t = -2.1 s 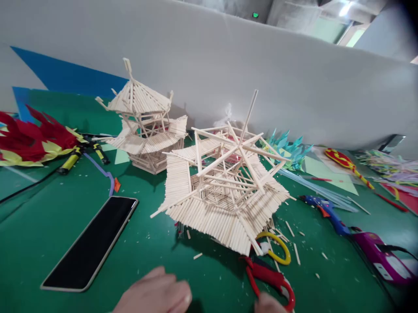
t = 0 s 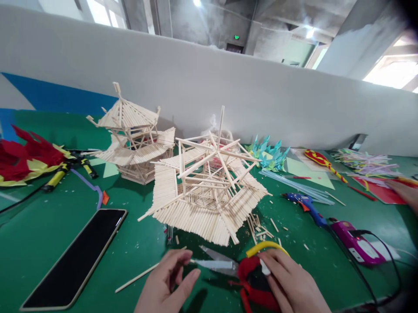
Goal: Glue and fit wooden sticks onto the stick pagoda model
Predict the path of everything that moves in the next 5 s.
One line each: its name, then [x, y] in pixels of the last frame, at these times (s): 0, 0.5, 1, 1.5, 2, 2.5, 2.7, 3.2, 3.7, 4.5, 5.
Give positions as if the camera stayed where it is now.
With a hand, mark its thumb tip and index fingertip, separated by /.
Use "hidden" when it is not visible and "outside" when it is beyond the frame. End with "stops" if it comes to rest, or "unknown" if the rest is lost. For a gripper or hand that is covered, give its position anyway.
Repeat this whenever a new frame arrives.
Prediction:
red and yellow scissors: [247, 271] [262, 260] [294, 236] [287, 150] [266, 133] [261, 129] [260, 127] [259, 126] [255, 126] [258, 123] [281, 131]

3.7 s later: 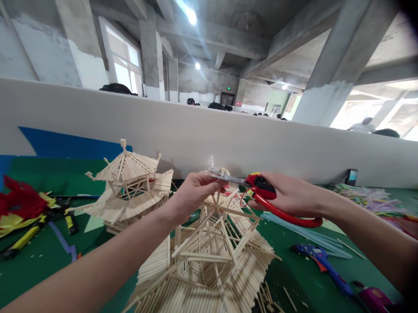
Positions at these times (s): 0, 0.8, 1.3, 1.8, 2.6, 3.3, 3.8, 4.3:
red and yellow scissors: [259, 186] [260, 184] [284, 192] [303, 216] [292, 206] [316, 225] [324, 295] hidden
left hand: [227, 184]/[229, 190] [227, 183]/[230, 189] [230, 194]/[229, 196] [228, 187]/[230, 189] [227, 196]/[224, 199] [226, 188]/[228, 190] [206, 187]/[209, 182] unknown
right hand: [256, 205]/[256, 194] [257, 203]/[256, 191] [281, 211]/[278, 197] [295, 234]/[293, 218] [287, 223]/[282, 202] [308, 239]/[303, 221] [322, 309]/[322, 287] unknown

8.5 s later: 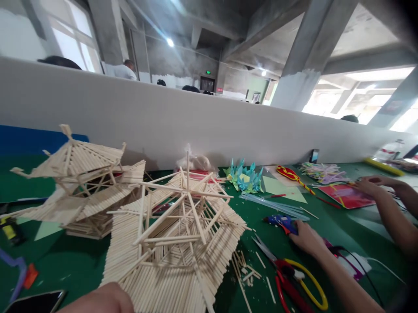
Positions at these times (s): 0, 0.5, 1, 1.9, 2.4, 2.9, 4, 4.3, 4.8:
blue hot glue gun: [287, 226] [290, 220] [298, 175] [241, 170] [240, 170] [245, 170] [239, 168] stops
short wooden stick piece: hidden hidden [116, 210] [182, 173] [183, 174] [172, 169] [176, 170] stops
right hand: [292, 233]/[293, 226] [299, 227]/[295, 229] [297, 196]/[292, 206] [240, 193]/[240, 198] [239, 194]/[240, 194] [244, 195]/[238, 189] [239, 192]/[232, 183] stops

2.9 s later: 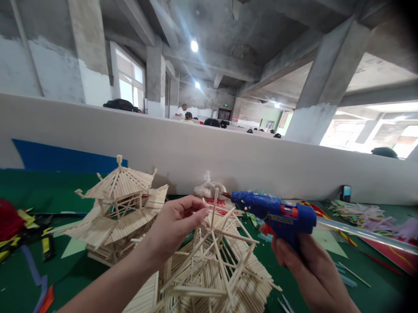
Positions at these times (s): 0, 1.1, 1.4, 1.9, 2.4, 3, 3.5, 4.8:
blue hot glue gun: [278, 215] [271, 212] [270, 212] [271, 211] [270, 212] [269, 214] [268, 215] [326, 286]
short wooden stick piece: [205, 204] [209, 207] [211, 208] [210, 208] [210, 208] [211, 208] [211, 208] [211, 197]
left hand: [212, 211]/[210, 215] [213, 209]/[214, 213] [216, 208]/[217, 210] [217, 210]/[215, 213] [216, 210]/[215, 214] [216, 211]/[213, 215] [215, 210]/[215, 210] [215, 201]/[212, 204]
right hand: [279, 245]/[269, 234] [272, 239]/[262, 227] [270, 237]/[261, 226] [272, 236]/[263, 225] [271, 236]/[261, 229] [271, 240]/[263, 232] [272, 239]/[262, 229] [307, 265]/[307, 259]

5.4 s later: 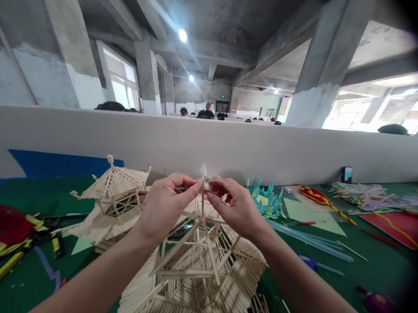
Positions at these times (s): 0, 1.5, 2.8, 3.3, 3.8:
left hand: [204, 184]/[200, 190] [205, 193]/[205, 195] [205, 194]/[203, 197] [202, 191]/[205, 194] [202, 190]/[206, 193]
right hand: [211, 198]/[208, 188] [204, 188]/[205, 192] [217, 180]/[217, 184] [202, 185]/[199, 182] [202, 184]/[200, 183]

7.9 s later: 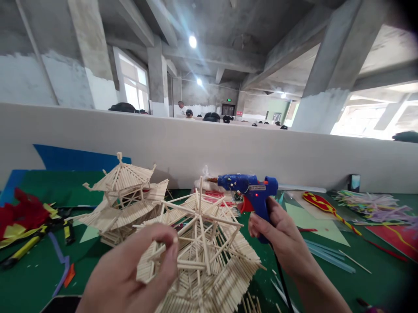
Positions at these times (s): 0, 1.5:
blue hot glue gun: [251, 191] [276, 241]
stick pagoda with unfinished roof: [199, 250] [193, 275]
left hand: [174, 238]/[173, 234] [132, 246]/[125, 246]
right hand: [253, 212]/[251, 203] [276, 258]/[270, 253]

